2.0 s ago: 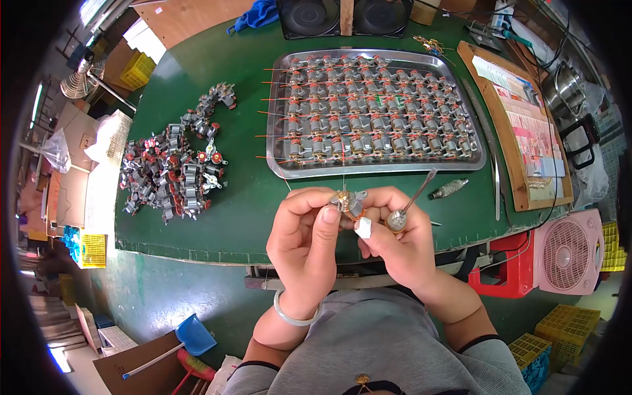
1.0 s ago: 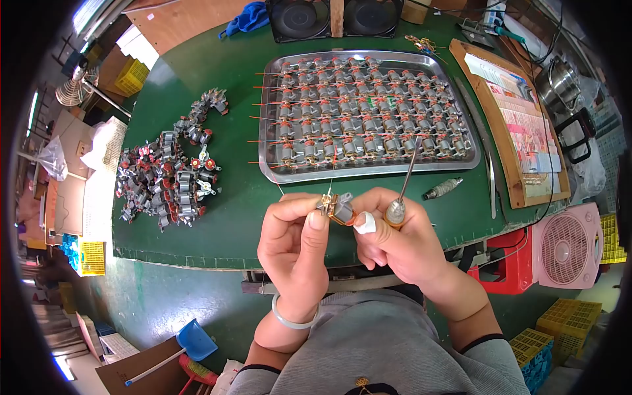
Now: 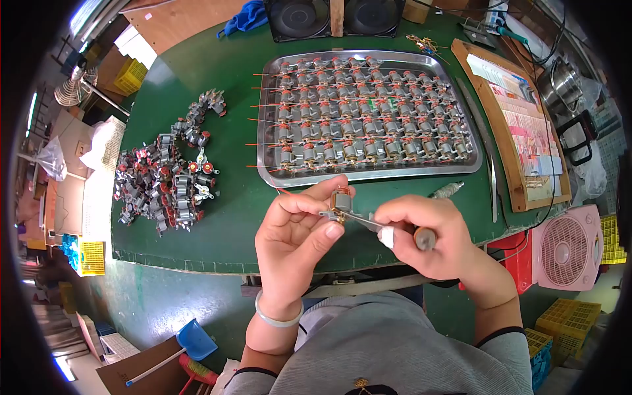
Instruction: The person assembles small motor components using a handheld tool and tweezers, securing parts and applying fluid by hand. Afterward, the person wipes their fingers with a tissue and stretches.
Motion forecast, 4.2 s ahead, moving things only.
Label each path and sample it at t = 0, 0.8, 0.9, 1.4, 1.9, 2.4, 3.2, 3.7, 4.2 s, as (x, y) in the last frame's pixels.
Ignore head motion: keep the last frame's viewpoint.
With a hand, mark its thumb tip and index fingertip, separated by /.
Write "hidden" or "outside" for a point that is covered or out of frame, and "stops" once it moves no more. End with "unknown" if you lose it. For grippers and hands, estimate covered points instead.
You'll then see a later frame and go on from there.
orange-handled screwdriver: (425, 239) (393, 239) (382, 222) (406, 61) (389, 51) (202, 156) (317, 219) (293, 262) (325, 234)
thin metal tweezers: (369, 223) (365, 216) (370, 217) (392, 220) stops
small metal motor component: (339, 205) (342, 203) (335, 190) (392, 61) hidden hidden hidden hidden hidden
cluster of gray and red motor components: (186, 196) (186, 196) (186, 196) (186, 196) (186, 196) (187, 207) (228, 235) (262, 250) (264, 251)
left hand: (339, 227)/(325, 207) (342, 225)/(316, 190) (336, 219)/(297, 169) (179, 232)/(163, 217) (196, 217)/(162, 195) (190, 235)/(167, 223) (295, 277)/(298, 249) (261, 270)/(247, 237) (274, 263)/(256, 230)
right hand: (387, 232)/(382, 221) (370, 229)/(371, 210) (370, 209)/(371, 195) (412, 64)/(402, 56) (375, 55)/(365, 42) (199, 174)/(203, 156) (296, 235)/(281, 213) (294, 270)/(289, 238) (296, 260)/(299, 234)

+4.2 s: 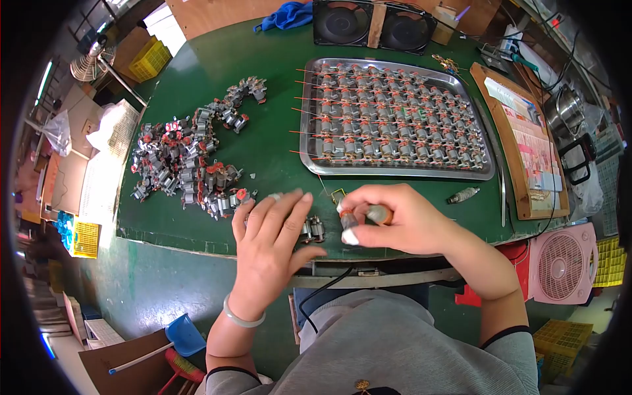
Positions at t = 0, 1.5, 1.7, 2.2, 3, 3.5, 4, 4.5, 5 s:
orange-handled screwdriver: (376, 214) (388, 199) (408, 180) (407, 183) (395, 248) (402, 244) (404, 243) (407, 239) (495, 202)
small metal motor component: (350, 223) (300, 213) (338, 214) (349, 204) (324, 201) (329, 194) (336, 194) (343, 191) (406, 226)
yellow coil frame with red-tipped needle: (338, 197) (345, 192) (354, 198) (347, 197) (315, 197) (319, 191) (325, 191) (331, 189) (402, 226)
left hand: (317, 243)/(308, 208) (287, 221)/(287, 207) (329, 217)/(325, 203) (337, 206)/(331, 195) (309, 209)/(300, 171) (314, 205)/(308, 171) (324, 205)/(312, 173) (334, 202)/(321, 171) (406, 235)/(409, 211)
right hand: (349, 237)/(349, 214) (358, 210)/(352, 166) (373, 201)/(364, 164) (370, 198)/(362, 172) (406, 262)/(406, 234) (413, 261)/(409, 230) (437, 235)/(405, 236) (432, 232)/(403, 252) (491, 206)/(502, 173)

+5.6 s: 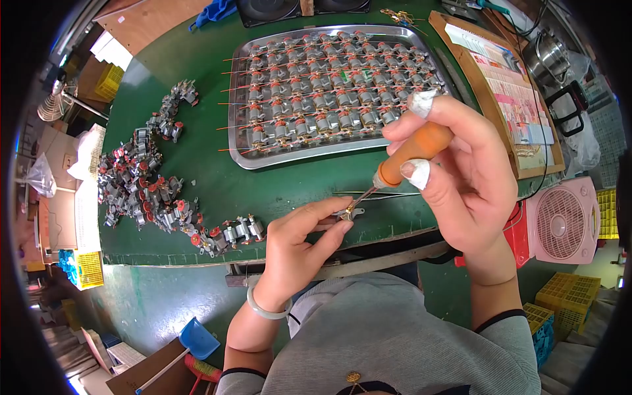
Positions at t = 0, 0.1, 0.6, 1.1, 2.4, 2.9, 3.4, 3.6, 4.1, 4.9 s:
orange-handled screwdriver: (393, 170) (392, 169) (388, 168) (391, 169) hidden (410, 192) (391, 181) (404, 179) (406, 200) (451, 197)
yellow coil frame with red-tipped needle: (348, 212) (347, 212) hidden hidden hidden hidden hidden hidden (335, 202) (339, 204)
left hand: (346, 226)/(345, 200) (346, 226)/(345, 200) (347, 227)/(345, 203) (347, 226)/(345, 202) (336, 214)/(332, 193) (345, 224)/(344, 201) (342, 223)/(342, 202) (341, 222)/(341, 200) (313, 207)/(333, 185) (314, 204)/(336, 183)
right hand: (418, 170)/(420, 99) (419, 164)/(419, 94) (404, 147)/(398, 92) (406, 143)/(394, 86) (402, 187)/(376, 137) (425, 175)/(395, 120) (373, 159)/(401, 138) (403, 131)/(428, 149) (370, 205)/(357, 188) (420, 187)/(411, 181)

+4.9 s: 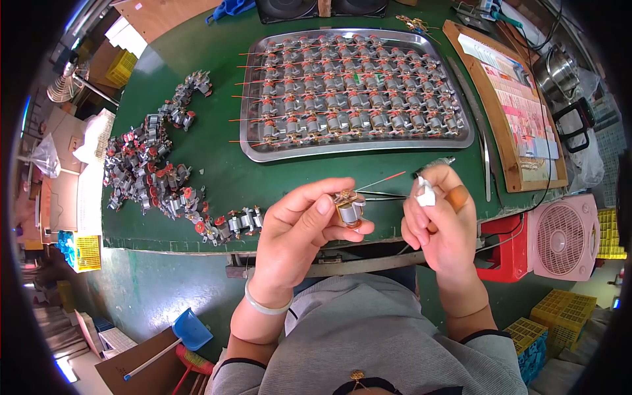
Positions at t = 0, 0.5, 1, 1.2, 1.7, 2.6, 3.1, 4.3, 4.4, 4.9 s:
orange-handled screwdriver: (454, 200) (395, 237) (412, 218) (412, 205) (412, 200) (410, 222) (418, 185) (387, 208) (385, 206) hidden
thin metal tweezers: (383, 197) (383, 197) hidden hidden hidden (371, 197) (397, 223) hidden hidden (407, 200)
small metal motor component: (349, 208) (357, 199) (358, 194) (358, 193) (348, 189) (333, 180) (345, 180) (342, 187) (341, 184) (404, 32)
yellow coil frame with red-tipped needle: (346, 199) (351, 193) (352, 190) (352, 189) (341, 186) (332, 186) (343, 189) (340, 195) (338, 193) hidden
left hand: (322, 198)/(344, 180) (333, 203)/(331, 191) (341, 204)/(331, 190) (345, 204)/(333, 192) (322, 196)/(325, 185) (322, 194)/(316, 182) (343, 206)/(326, 184) (344, 205)/(319, 161) (343, 206)/(316, 158) (348, 207)/(339, 175)
right hand: (424, 189)/(417, 183) (357, 227)/(368, 206) (375, 216)/(363, 199) (369, 215)/(359, 196) (372, 212)/(363, 210) (385, 207)/(382, 190) (394, 209)/(379, 218) (384, 203)/(381, 181) (379, 203)/(377, 179) (420, 39)/(417, 35)

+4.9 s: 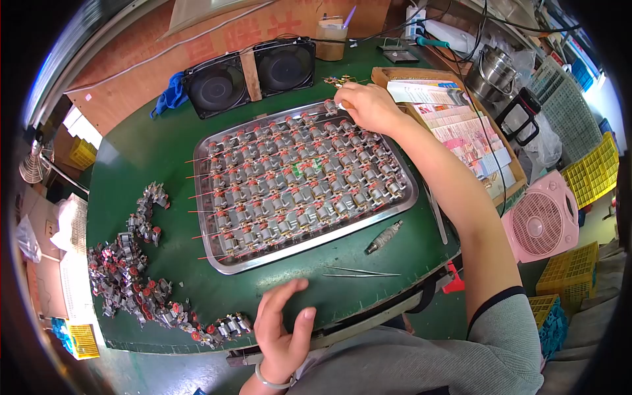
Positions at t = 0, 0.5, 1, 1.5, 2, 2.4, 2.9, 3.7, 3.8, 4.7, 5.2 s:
orange-handled screwdriver: hidden hidden hidden hidden (276, 325) (297, 323) (310, 327) hidden hidden (495, 176) (497, 164)
small metal motor component: hidden hidden hidden hidden (255, 339) (274, 325) (287, 317) (309, 292) (308, 291) (310, 298) (311, 297)
left hand: (309, 307)/(295, 284) (257, 341)/(242, 307) (259, 323)/(250, 309) (261, 330)/(254, 313) (273, 343)/(263, 314) (283, 318)/(252, 307) (293, 312)/(280, 294) (304, 297)/(295, 283) (302, 297)/(294, 285) (304, 300)/(297, 291) (305, 301)/(299, 292)
right hand: (348, 108)/(344, 105) (343, 118)/(334, 113) (267, 321)/(261, 301) (280, 322)/(270, 301) (274, 345)/(270, 326) (297, 330)/(305, 313) (309, 321)/(319, 307) (496, 150)/(492, 149) (506, 156)/(502, 154) (494, 182)/(495, 180) (496, 172)/(498, 172)

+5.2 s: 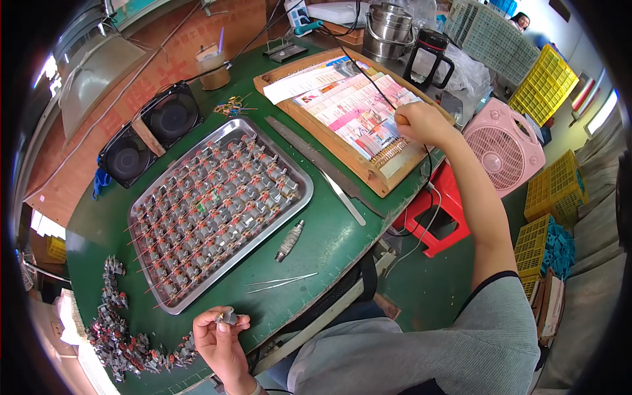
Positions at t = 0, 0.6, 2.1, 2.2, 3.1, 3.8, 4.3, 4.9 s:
orange-handled screwdriver: (401, 118) (395, 118) (392, 112) (393, 111) (393, 112) (396, 109) (390, 103) (364, 102)
right hand: (403, 127)/(406, 126) (397, 126)/(400, 124) (395, 121)/(404, 117) (396, 120)/(404, 117) (394, 122)/(403, 118) (397, 123)/(404, 118) (394, 111)/(399, 111) (366, 110)/(372, 108)

